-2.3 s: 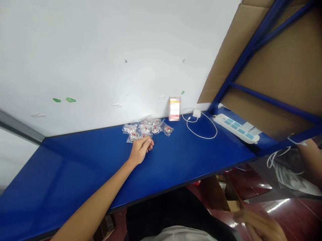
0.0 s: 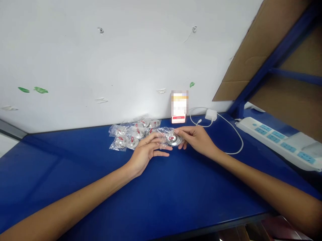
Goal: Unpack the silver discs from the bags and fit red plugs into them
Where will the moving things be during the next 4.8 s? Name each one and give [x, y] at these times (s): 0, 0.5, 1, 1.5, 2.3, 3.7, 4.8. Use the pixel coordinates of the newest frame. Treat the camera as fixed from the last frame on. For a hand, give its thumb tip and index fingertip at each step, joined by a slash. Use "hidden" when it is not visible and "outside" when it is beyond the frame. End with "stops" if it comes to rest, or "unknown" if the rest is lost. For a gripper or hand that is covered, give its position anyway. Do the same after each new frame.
clear plastic bag: [169, 137] [166, 141] [167, 137] [170, 134] [178, 127] [171, 133] [171, 133]
silver disc: [173, 139] [166, 141] [165, 139] [164, 140] [163, 141] [163, 141] [161, 143]
right hand: [175, 132]/[171, 135] [172, 137]/[169, 131] [174, 133]/[175, 135] [177, 131]/[177, 132] [189, 119]/[191, 121] [179, 132]/[180, 120] [176, 132]/[175, 134]

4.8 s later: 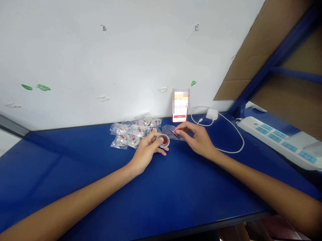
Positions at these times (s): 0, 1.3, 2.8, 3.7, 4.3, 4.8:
silver disc: [176, 134] [174, 141] [175, 139] [177, 143] [188, 146] [188, 146]
silver disc: [163, 141] [168, 141] [152, 141] [156, 143] hidden hidden
small red plug: hidden [168, 142] [161, 136] [163, 139] [169, 142] hidden
left hand: [166, 139]/[167, 140] [167, 146]/[172, 143] [162, 142]/[161, 140] [161, 142]/[163, 142] [166, 146]/[168, 144] [161, 145]/[166, 140]
right hand: [177, 131]/[176, 133] [171, 139]/[170, 144] [173, 147]/[173, 136] [176, 147]/[172, 139] [174, 145]/[168, 141] [179, 144]/[177, 145]

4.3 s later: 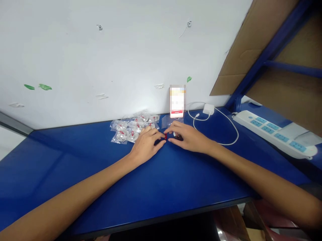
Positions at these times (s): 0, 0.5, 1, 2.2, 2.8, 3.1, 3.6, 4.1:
clear plastic bag: [169, 121] [169, 121] [169, 121] [169, 121] [169, 121] [169, 121] [175, 122] [175, 122]
silver disc: hidden hidden [149, 141] [158, 139] [153, 135] [151, 132] [186, 134] [185, 136]
small red plug: hidden hidden [148, 140] [159, 138] [169, 135] stops
left hand: [164, 140]/[166, 139] [159, 139]/[163, 134] [151, 146]/[155, 135] [160, 145]/[160, 131] [152, 138]/[154, 132] [150, 135]/[150, 131] [183, 133]/[188, 135] [166, 137]/[172, 137]
right hand: [171, 139]/[165, 135] [176, 138]/[174, 139] [178, 138]/[176, 139] [165, 143]/[161, 139] [171, 137]/[170, 137] [171, 131]/[170, 129] [189, 114]/[185, 117] [184, 122]/[181, 123]

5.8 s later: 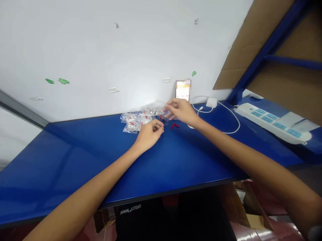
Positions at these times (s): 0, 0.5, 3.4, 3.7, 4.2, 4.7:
clear plastic bag: [164, 114] [165, 113] hidden [120, 111] [108, 119] hidden
silver disc: [160, 117] [163, 117] [173, 108] [162, 119] [167, 115] [165, 116]
small red plug: hidden hidden [177, 109] [164, 118] hidden hidden
left hand: [163, 129]/[164, 128] [159, 114]/[163, 119] unknown
right hand: [163, 107]/[165, 109] [170, 106]/[172, 105] [171, 109]/[170, 109] [158, 121]/[161, 119] [163, 115]/[166, 115] [162, 116]/[164, 115]

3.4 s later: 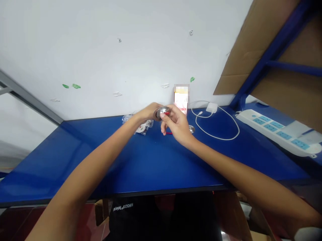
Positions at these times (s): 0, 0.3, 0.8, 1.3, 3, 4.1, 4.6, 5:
clear plastic bag: hidden [120, 113] [110, 120] hidden [99, 129] stops
silver disc: [163, 112] [157, 122] [163, 118] [162, 119] [162, 118] [151, 125] [151, 128] [144, 124]
small red plug: [167, 114] [158, 121] hidden hidden [164, 117] [146, 124] [148, 129] [170, 124]
right hand: [159, 114]/[162, 113] [152, 124]/[156, 122] [160, 119]/[163, 118] [159, 119]/[161, 118] [160, 118]/[162, 119] [150, 127]/[152, 126] [153, 130]/[155, 130] [174, 125]/[174, 124]

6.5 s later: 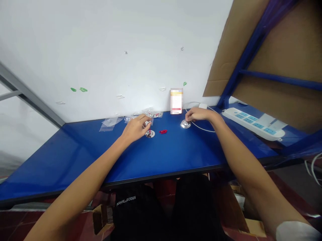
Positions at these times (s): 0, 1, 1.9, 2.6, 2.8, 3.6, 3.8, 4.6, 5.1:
silver disc: [186, 123] [176, 123] hidden hidden hidden hidden hidden hidden hidden
silver disc: [150, 134] [150, 134] [149, 126] [154, 121] [155, 121] [148, 122] [146, 122] [148, 123] [154, 124]
small red plug: [150, 133] [150, 133] [152, 124] [155, 122] [156, 122] [159, 118] [164, 128] stops
left hand: [150, 123]/[152, 122] [148, 124]/[151, 125] [152, 122]/[150, 121] [156, 121]/[154, 120] [156, 122]/[155, 120] [156, 125]/[154, 113] [154, 124]/[153, 112] [156, 126]/[156, 115] [154, 128]/[160, 117]
right hand: [188, 122]/[189, 123] [177, 127]/[176, 123] [158, 129]/[157, 124] [159, 122]/[157, 121] [160, 122]/[157, 122] [162, 120]/[162, 119] [165, 129]/[164, 129] [163, 125]/[159, 125] [157, 125]/[158, 126]

